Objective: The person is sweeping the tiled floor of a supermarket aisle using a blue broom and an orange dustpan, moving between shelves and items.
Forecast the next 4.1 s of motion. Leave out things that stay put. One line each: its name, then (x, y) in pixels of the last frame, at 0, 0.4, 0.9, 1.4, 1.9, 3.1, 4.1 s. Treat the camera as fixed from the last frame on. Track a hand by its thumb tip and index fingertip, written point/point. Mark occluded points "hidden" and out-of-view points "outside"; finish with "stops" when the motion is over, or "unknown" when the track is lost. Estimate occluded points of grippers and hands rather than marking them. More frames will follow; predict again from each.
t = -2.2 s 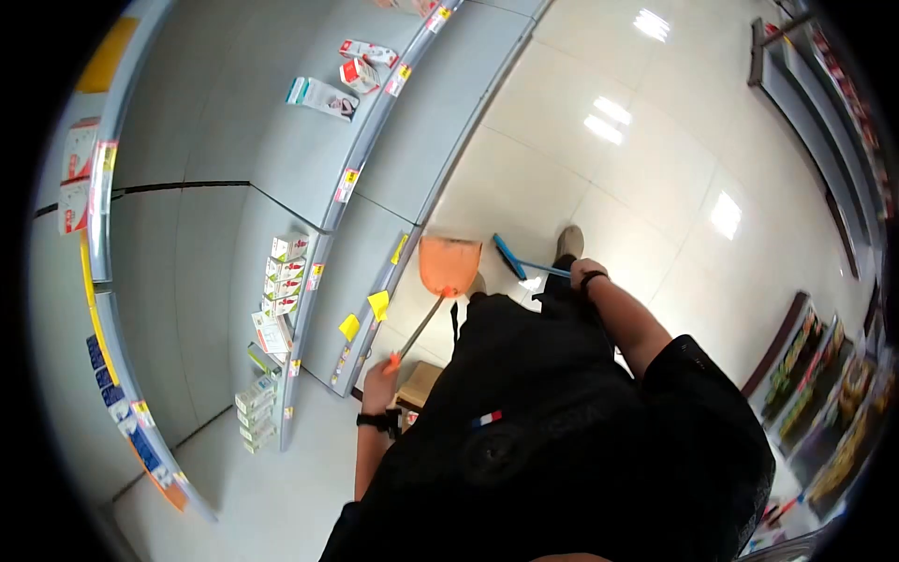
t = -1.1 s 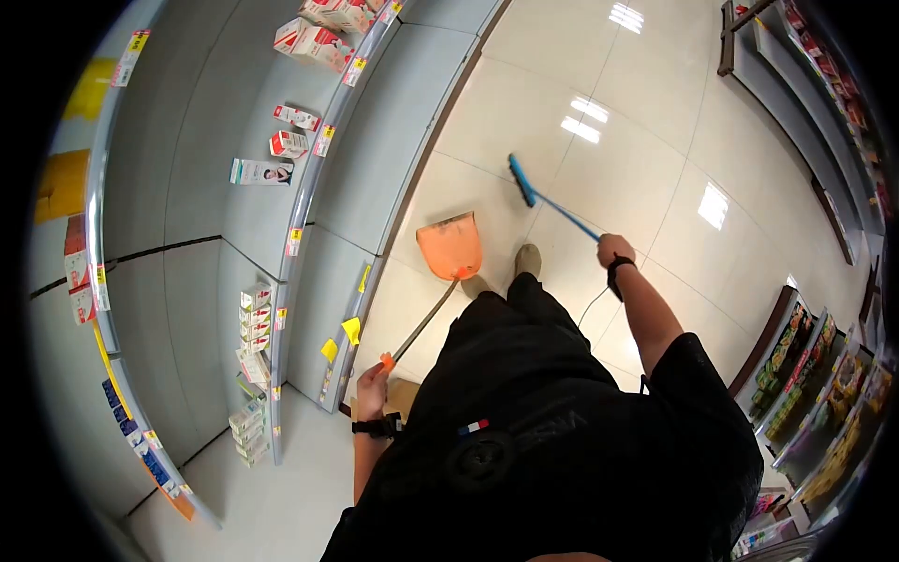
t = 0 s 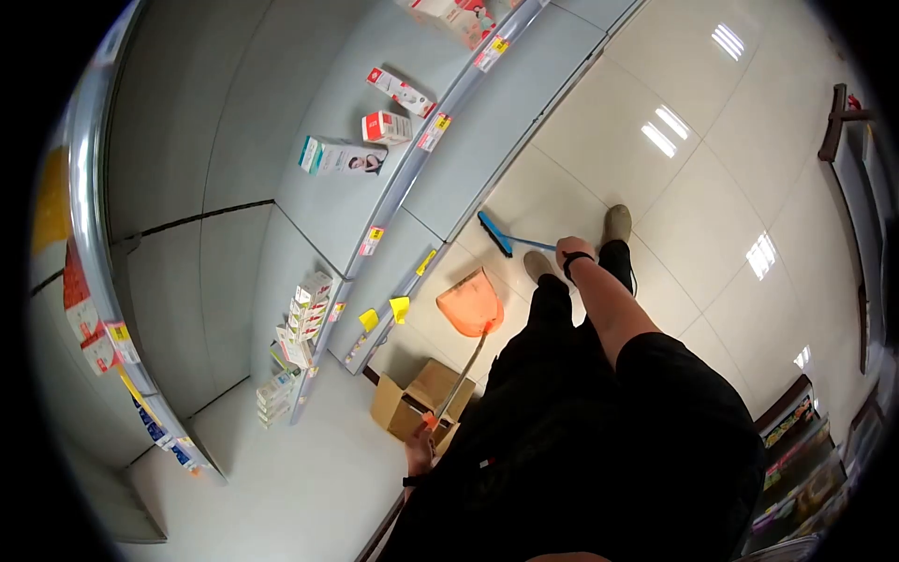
blue broom: (518, 240) (632, 181) (676, 158) (640, 122) (743, 211) (681, 346) (756, 181)
orange long-handled dustpan: (475, 312) (520, 272) (589, 196) (596, 209) (626, 209) (739, 164) (772, 122)
left hand: (429, 427)/(429, 421) (464, 398)/(460, 391) (511, 356)/(504, 345) (524, 372)/(514, 359) (546, 307)/(531, 301) (689, 93)/(677, 89) (717, 26)/(708, 27)
right hand: (565, 252)/(567, 254) (690, 219)/(687, 220) (718, 216)/(715, 220) (678, 164)/(673, 170) (765, 274)/(760, 274) (641, 348)/(638, 352) (731, 165)/(725, 169)

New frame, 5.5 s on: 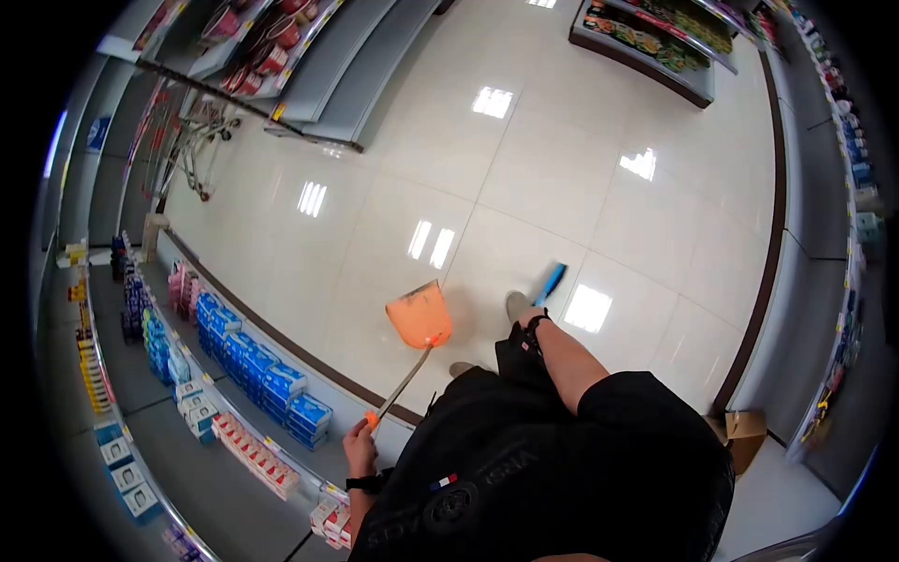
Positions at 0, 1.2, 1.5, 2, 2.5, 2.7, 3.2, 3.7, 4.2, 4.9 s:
blue broom: (545, 294) (648, 224) (682, 167) (703, 114) (727, 95) (716, 96) (665, 62) (613, 78) (606, 41) (564, 69)
orange long-handled dustpan: (423, 325) (529, 119) (550, 95) (573, 78) (595, 49) (605, 46) (625, 67) (618, 114) (602, 126) (639, 114)
left hand: (367, 426)/(368, 420) (476, 141)/(474, 141) (500, 123)/(495, 121) (528, 84)/(522, 90) (592, 48)/(581, 54) (618, 38)/(607, 45) (653, 85)/(643, 92) (663, 171)/(654, 181) (664, 180)/(653, 188) (745, 167)/(739, 177)
right hand: (520, 324)/(524, 321) (648, 255)/(648, 259) (691, 193)/(691, 196) (710, 135)/(712, 142) (726, 105)/(726, 111) (715, 108)/(717, 112) (659, 78)/(660, 83) (645, 102)/(645, 103) (641, 54)/(638, 55) (599, 77)/(603, 80)

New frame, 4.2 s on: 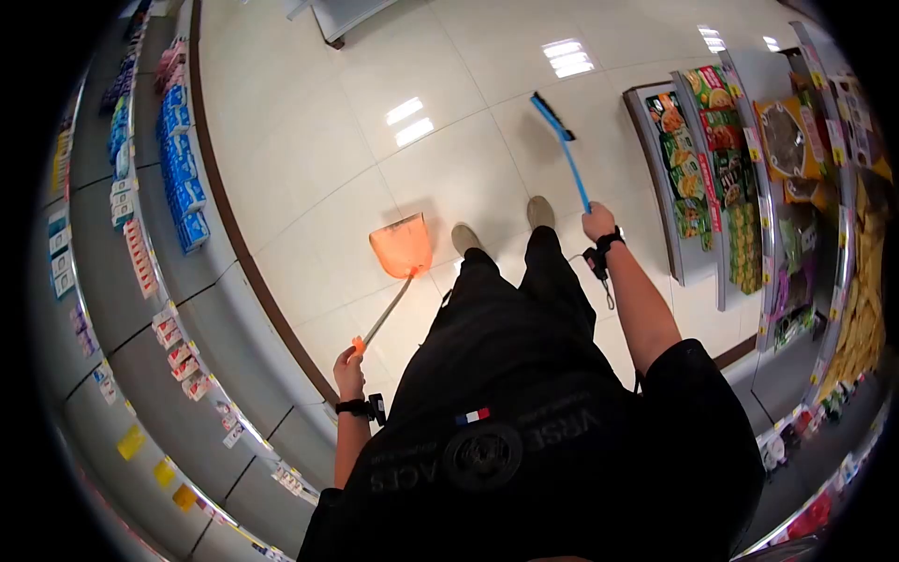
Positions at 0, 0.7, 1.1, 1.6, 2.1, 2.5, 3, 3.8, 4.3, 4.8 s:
blue broom: (570, 160) (500, 141) (507, 221) (578, 175) (655, 223) (600, 221) (449, 264) (428, 245) (488, 211) (365, 211)
orange long-handled dustpan: (405, 256) (459, 274) (462, 304) (432, 297) (441, 272) (419, 282) (370, 334) (354, 366) (313, 305) (284, 304)
left hand: (359, 356)/(356, 348) (424, 425)/(421, 419) (427, 416)/(425, 411) (413, 405)/(410, 400) (401, 394)/(399, 390) (382, 398)/(381, 394) (367, 432)/(367, 427) (360, 421)/(361, 419) (304, 404)/(307, 401) (288, 407)/(290, 404)
right hand: (587, 213)/(588, 208) (527, 181)/(529, 186) (553, 254)/(556, 251) (618, 223)/(615, 218) (662, 263)/(663, 264) (601, 262)/(602, 262) (448, 309)/(454, 305) (464, 273)/(470, 276) (490, 229)/(491, 235) (362, 252)/(370, 251)

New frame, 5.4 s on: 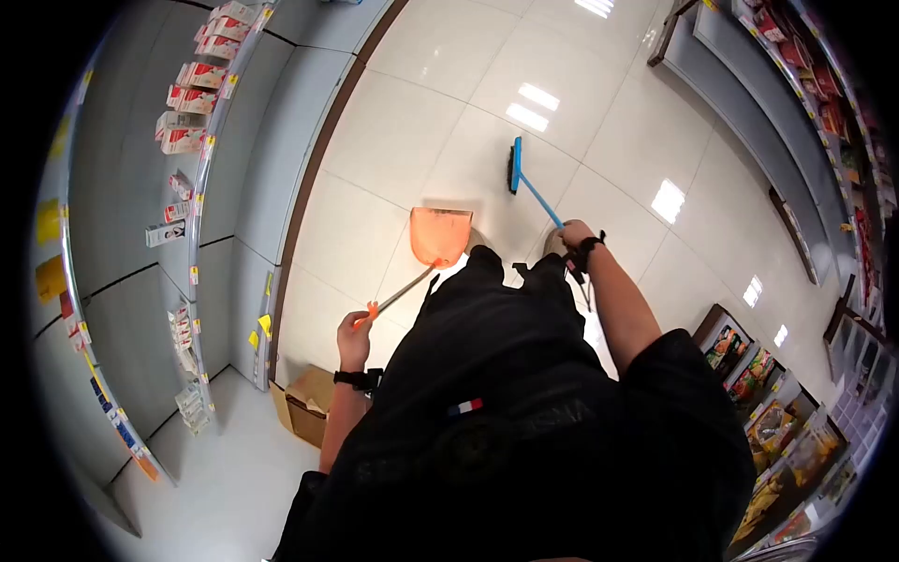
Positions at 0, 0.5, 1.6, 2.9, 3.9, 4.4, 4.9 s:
blue broom: (534, 192) (580, 226) (422, 97) (541, 107) (448, 54) (418, 102) (451, 20)
orange long-handled dustpan: (440, 246) (400, 196) (314, 130) (364, 75) (362, 112) (358, 132) (367, 70)
left hand: (369, 318)/(368, 315) (333, 266)/(332, 262) (238, 215)/(240, 212) (250, 144)/(248, 146) (307, 211)/(302, 225) (317, 234)/(317, 245) (328, 157)/(332, 167)
right hand: (558, 234)/(559, 236) (580, 266)/(582, 272) (403, 130)/(407, 132) (514, 121)/(515, 125) (486, 71)/(488, 72) (458, 81)/(462, 84) outside/(493, 3)

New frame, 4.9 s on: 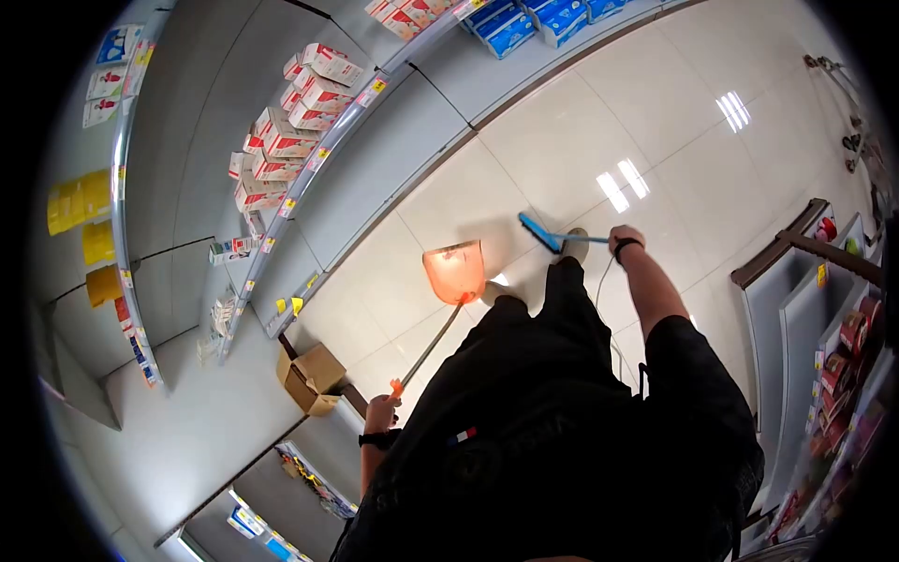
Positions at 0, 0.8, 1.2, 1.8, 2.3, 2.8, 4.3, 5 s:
blue broom: (566, 237) (588, 153) (497, 164) (559, 91) (634, 101) (636, 127) (736, 75) (719, 230)
orange long-handled dustpan: (458, 281) (453, 203) (445, 202) (473, 191) (525, 115) (536, 103) (630, 75) (676, 56)
left hand: (398, 399)/(399, 404) (394, 311)/(398, 309) (376, 284)/(380, 286) (390, 287)/(385, 280) (421, 208)/(414, 200) (430, 176)/(429, 167) (537, 104)/(527, 104) (604, 19)/(599, 20)
right hand: (617, 237)/(618, 239) (632, 190)/(632, 193) (552, 185)/(552, 186) (609, 106)/(608, 112) (668, 144)/(667, 149) (674, 179)/(675, 185) (759, 111)/(755, 116) (706, 262)/(704, 260)

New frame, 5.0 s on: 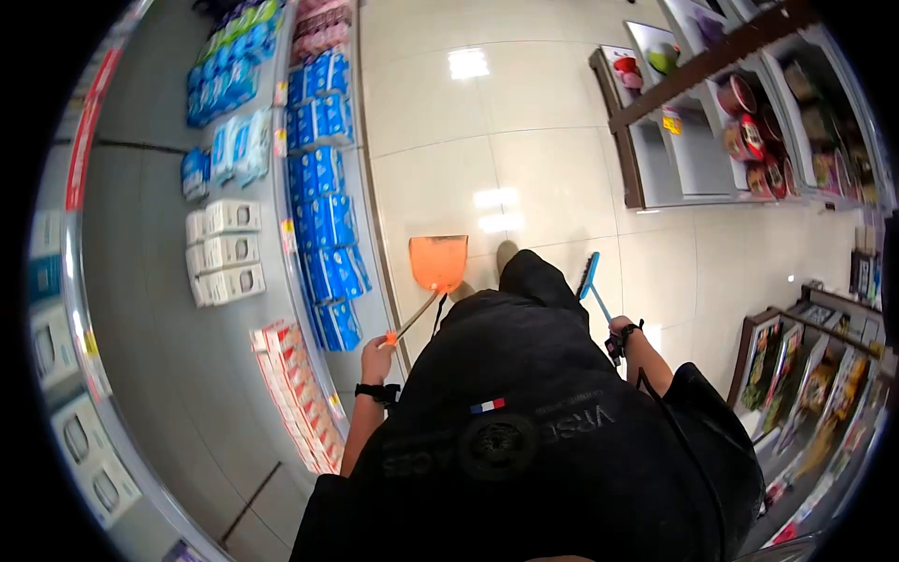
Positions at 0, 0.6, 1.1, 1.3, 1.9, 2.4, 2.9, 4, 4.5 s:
blue broom: (596, 294) (611, 233) (622, 141) (601, 112) (512, 138) (598, 82) (591, 53) (448, 138) (458, 187)
orange long-handled dustpan: (438, 273) (454, 184) (482, 142) (495, 150) (495, 171) (485, 146) (495, 105) (486, 213) (478, 282)
left hand: (392, 346)/(387, 339) (389, 270)/(383, 269) (433, 255)/(423, 252) (452, 264)/(442, 260) (462, 269)/(453, 264) (455, 236)/(446, 232) (486, 160)/(475, 168) (552, 312)/(542, 314) (543, 341)/(534, 343)
right hand: (613, 326)/(610, 331) (604, 238)/(601, 242) (590, 140)/(591, 146) (577, 125)/(576, 130) (535, 159)/(536, 162) (608, 114)/(607, 117) (589, 71)/(591, 76) (493, 140)/(493, 141) (503, 163)/(504, 162)

